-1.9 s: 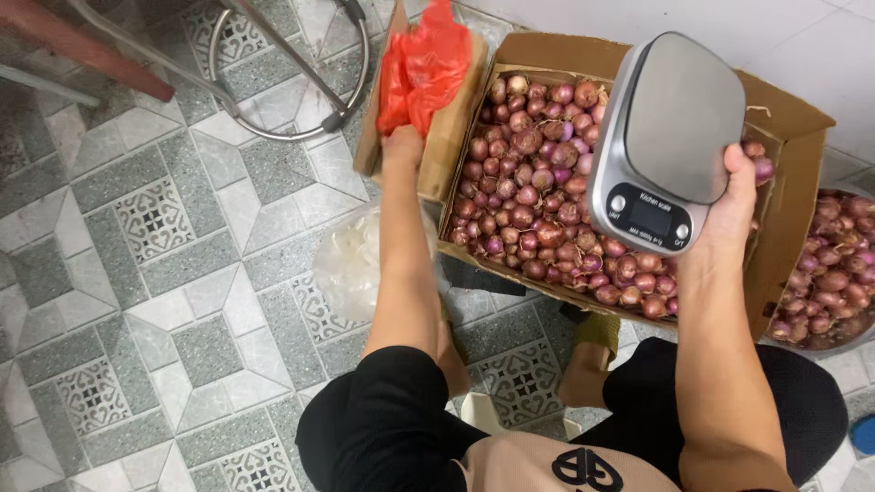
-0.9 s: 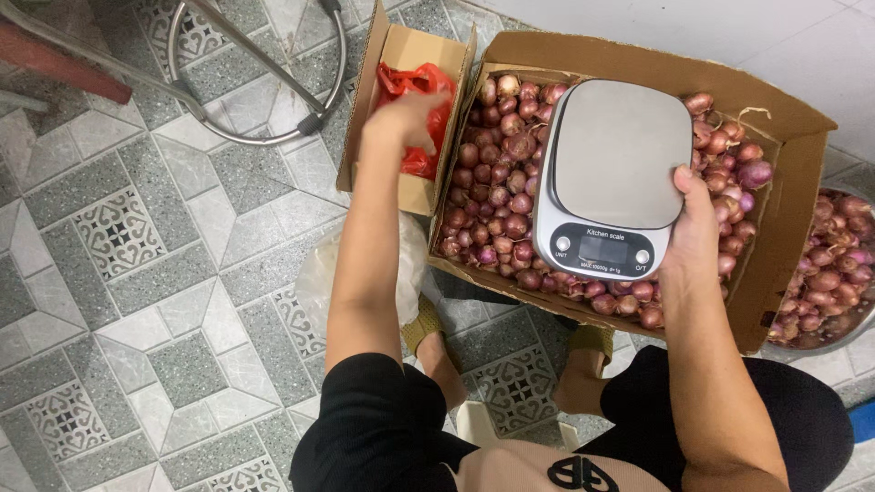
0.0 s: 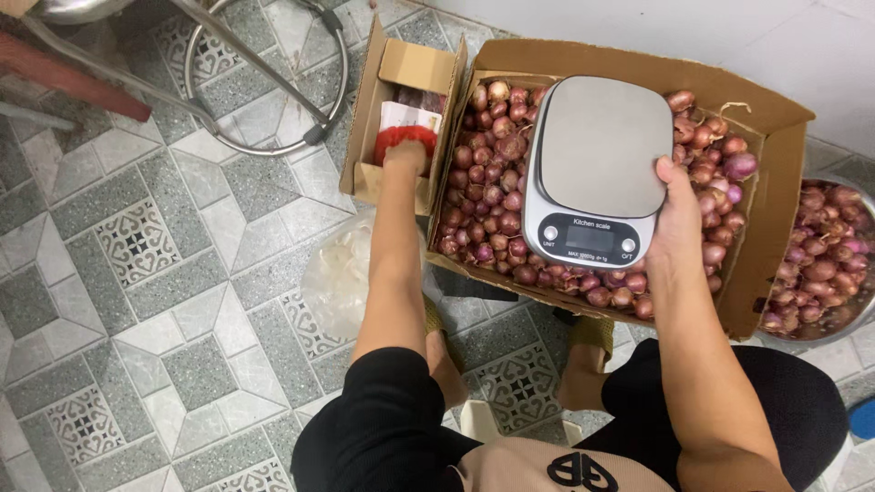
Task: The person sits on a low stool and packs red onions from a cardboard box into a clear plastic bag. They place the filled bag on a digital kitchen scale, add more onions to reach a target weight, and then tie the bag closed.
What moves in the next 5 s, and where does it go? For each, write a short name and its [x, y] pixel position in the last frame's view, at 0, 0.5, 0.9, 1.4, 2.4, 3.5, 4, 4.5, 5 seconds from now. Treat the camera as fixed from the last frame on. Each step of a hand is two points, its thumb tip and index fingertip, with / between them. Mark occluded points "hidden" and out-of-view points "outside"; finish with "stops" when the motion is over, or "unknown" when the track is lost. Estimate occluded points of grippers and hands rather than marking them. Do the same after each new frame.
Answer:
silver digital kitchen scale: [599, 171] [624, 180] [626, 190] [536, 193] [396, 146] [393, 153] [395, 161] stops
red plastic bag: [406, 137] [436, 175] [436, 175] hidden hidden hidden hidden hidden hidden
small narrow cardboard box: [405, 120] [415, 130] [422, 144] [412, 154] [391, 190] stops
left hand: [422, 149]/[423, 139] [388, 176]/[327, 146] [423, 194]/[415, 185] [413, 237]/[390, 216] [382, 237]/[334, 206] [376, 245]/[317, 209] [402, 247]/[299, 210] [414, 233]/[307, 194] [403, 326]/[342, 296]
right hand: [663, 163]/[647, 152] [728, 197]/[698, 176] [740, 218]/[709, 191] [619, 231]/[591, 212] [399, 162]/[440, 134] [401, 252]/[397, 213] [405, 301]/[404, 259] [466, 344]/[467, 310] [468, 420]/[464, 374]

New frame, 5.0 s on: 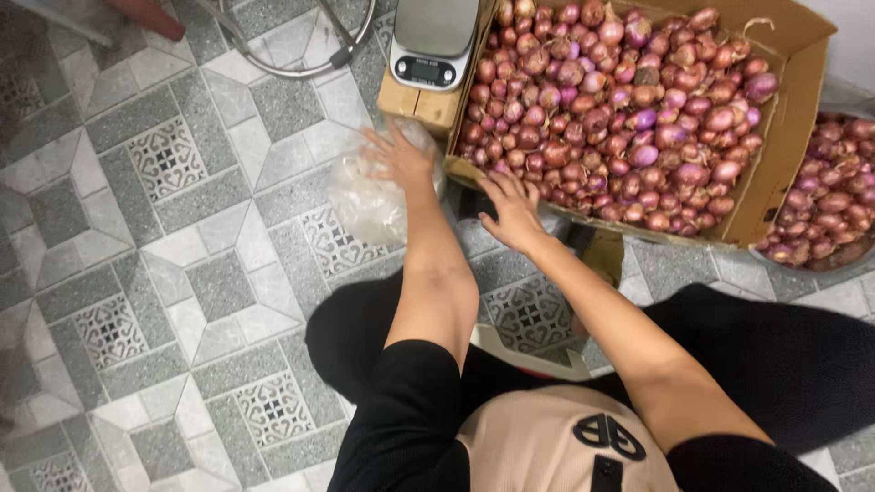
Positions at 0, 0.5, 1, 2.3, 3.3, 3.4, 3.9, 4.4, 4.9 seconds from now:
small clear plastic bag: hidden hidden hidden [610, 142] [678, 159] [664, 173] [658, 186] [679, 208] [704, 188]
left hand: [434, 147]/[387, 116] [443, 215]/[396, 173] [404, 188]/[398, 185] [601, 115]/[614, 107] [664, 212]/[672, 173] [674, 210]/[684, 169] [664, 149]/[657, 160] [689, 178]/[707, 141] [687, 160]/[692, 126]
right hand: [482, 217]/[482, 177] [552, 251]/[549, 230] [549, 260]/[542, 243] [685, 168]/[672, 165] [683, 170]/[688, 154] [679, 174]/[687, 162] [672, 200]/[702, 156] [627, 251]/[626, 201] [752, 160]/[740, 149]

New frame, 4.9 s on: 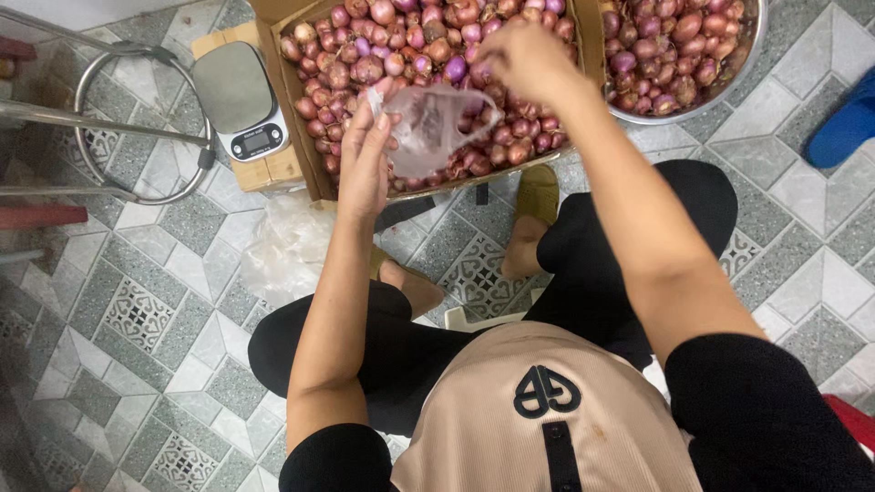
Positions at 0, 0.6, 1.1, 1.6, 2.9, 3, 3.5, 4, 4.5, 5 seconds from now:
small clear plastic bag: [432, 128] [424, 109] [430, 102] [431, 121] [427, 123] [422, 124] [428, 122] [419, 120] [412, 129] [415, 120]
handful of red onions: hidden hidden [564, 15] [553, 67] [486, 81] [469, 101] [457, 120] [452, 113] [430, 133] [417, 128]
left hand: [389, 121]/[387, 84] [381, 109]/[378, 75] [366, 107]/[376, 68] [364, 111]/[368, 89] [371, 114]/[375, 91] [376, 114]/[382, 90] [397, 125]/[408, 100] [388, 119]/[390, 88] [366, 124]/[362, 93] [390, 133]/[377, 95]
right hand: [492, 63]/[479, 58] [513, 105]/[502, 78] outside/[557, 3] [547, 90]/[544, 63] [480, 79]/[461, 64] [462, 102]/[439, 91] [443, 106]/[450, 104] [436, 93]/[430, 95] [421, 144]/[422, 116] [426, 102]/[419, 103]

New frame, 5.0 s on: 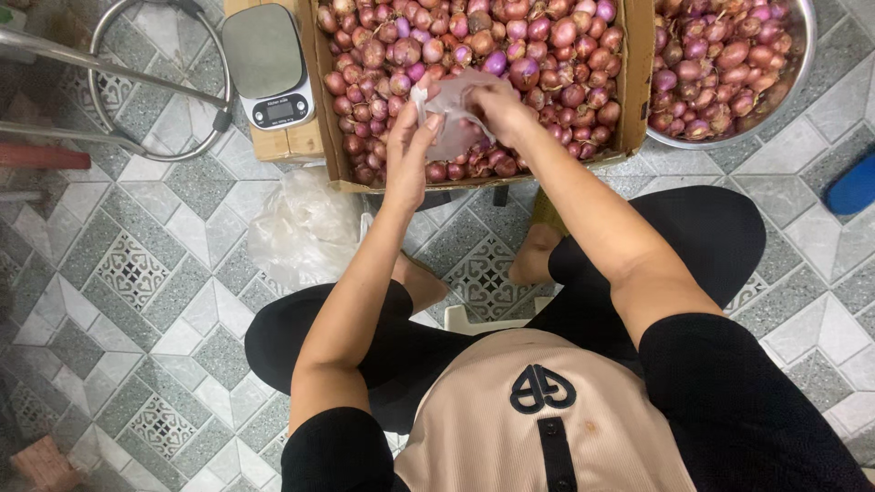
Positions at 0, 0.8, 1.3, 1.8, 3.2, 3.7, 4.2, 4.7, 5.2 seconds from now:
small clear plastic bag: [458, 112] [473, 125] [464, 123] [453, 124] hidden [460, 121] [466, 122] [463, 130] [456, 132]
handful of red onions: [465, 120] [462, 135] [462, 127] [461, 128] hidden [460, 130] [459, 131] [440, 141] [430, 141]
handful of red onions: hidden hidden hidden [535, 63] [568, 83] [529, 107] [561, 60] [464, 126] [465, 134]
left hand: [437, 122]/[427, 80] [409, 113]/[425, 98] [392, 117]/[407, 101] [370, 114]/[383, 93] unknown
right hand: [468, 95]/[460, 94] [525, 102]/[519, 99] [525, 112]/[515, 75] [523, 69]/[531, 40] [555, 56]/[549, 37] [510, 104]/[515, 87] [536, 49]/[536, 29] [441, 130]/[447, 116] [451, 119]/[443, 118]

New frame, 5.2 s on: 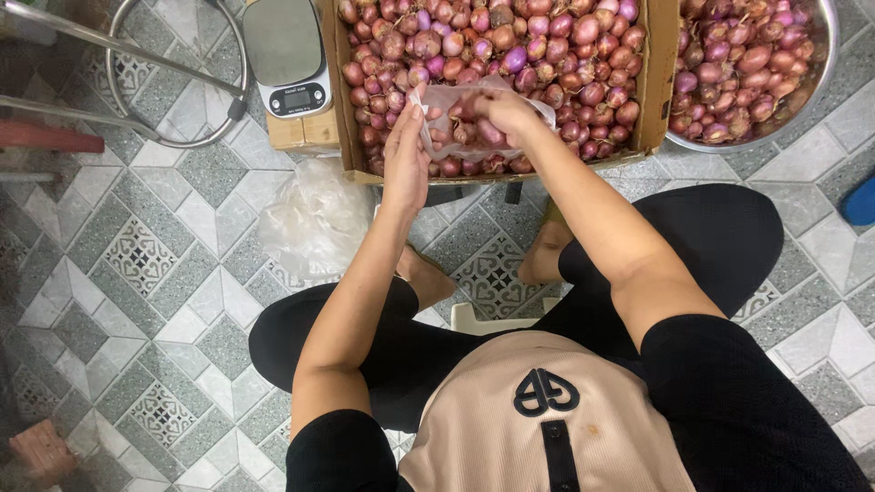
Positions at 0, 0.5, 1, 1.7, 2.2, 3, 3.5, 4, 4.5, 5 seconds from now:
handful of red onions: [448, 128] [440, 124] [451, 124] [466, 123] [462, 117] [463, 122] [463, 122] [462, 117] stops
handful of red onions: [481, 126] [468, 136] [459, 126] [468, 129] [464, 122] [465, 127] [465, 127] [465, 122] stops
handful of red onions: hidden hidden hidden hidden hidden [581, 71] [586, 73] [579, 54] [584, 41] [577, 35]
right hand: [468, 110]/[460, 109] [459, 105]/[449, 106] [432, 134]/[428, 113] [565, 25]/outside [576, 59]/[575, 34] [561, 83]/[556, 71] [561, 74]/[555, 53] [542, 59]/[562, 52] [558, 20]/[560, 12] [553, 49]/[562, 44]

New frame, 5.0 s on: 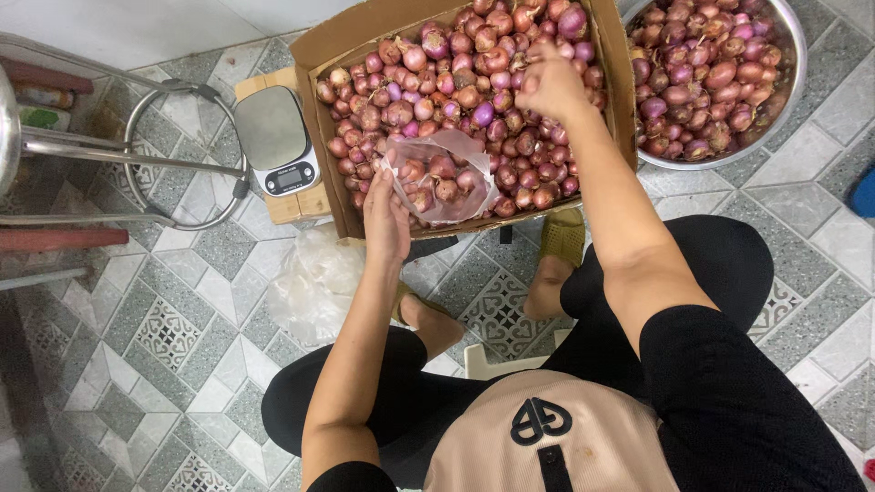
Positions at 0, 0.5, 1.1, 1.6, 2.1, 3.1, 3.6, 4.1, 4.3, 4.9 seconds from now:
small clear plastic bag: [440, 178] [437, 177] [435, 179] [435, 183] [431, 200] [444, 196] [444, 195] [446, 204] stops
handful of red onions: [439, 179] [434, 178] [430, 183] [426, 190] [421, 208] [427, 205] [422, 205] [438, 206] [441, 206] [445, 207]
handful of red onions: [440, 183] [436, 182] [432, 187] [426, 194] [423, 210] [429, 207] [424, 208] [439, 210] [442, 210] [446, 211]
handful of red onions: [541, 86] [530, 104] [525, 105] [463, 125] [444, 177] [436, 195] [427, 197] [440, 201] [444, 200] [448, 201]
left hand: [386, 175]/[392, 154] [377, 176]/[381, 154] [371, 185]/[376, 163] [369, 185]/[378, 161] [372, 191]/[391, 169] [378, 195]/[391, 171] [377, 193]/[392, 171] stops
right hand: [520, 102]/[529, 96] [515, 127]/[520, 112] [510, 129]/[520, 114] [475, 126]/[444, 124] [425, 172]/[416, 167] [464, 186]/[469, 162] [448, 190]/[436, 184] [458, 138]/[452, 131] [541, 131]/[542, 121] [564, 176]/[548, 156]

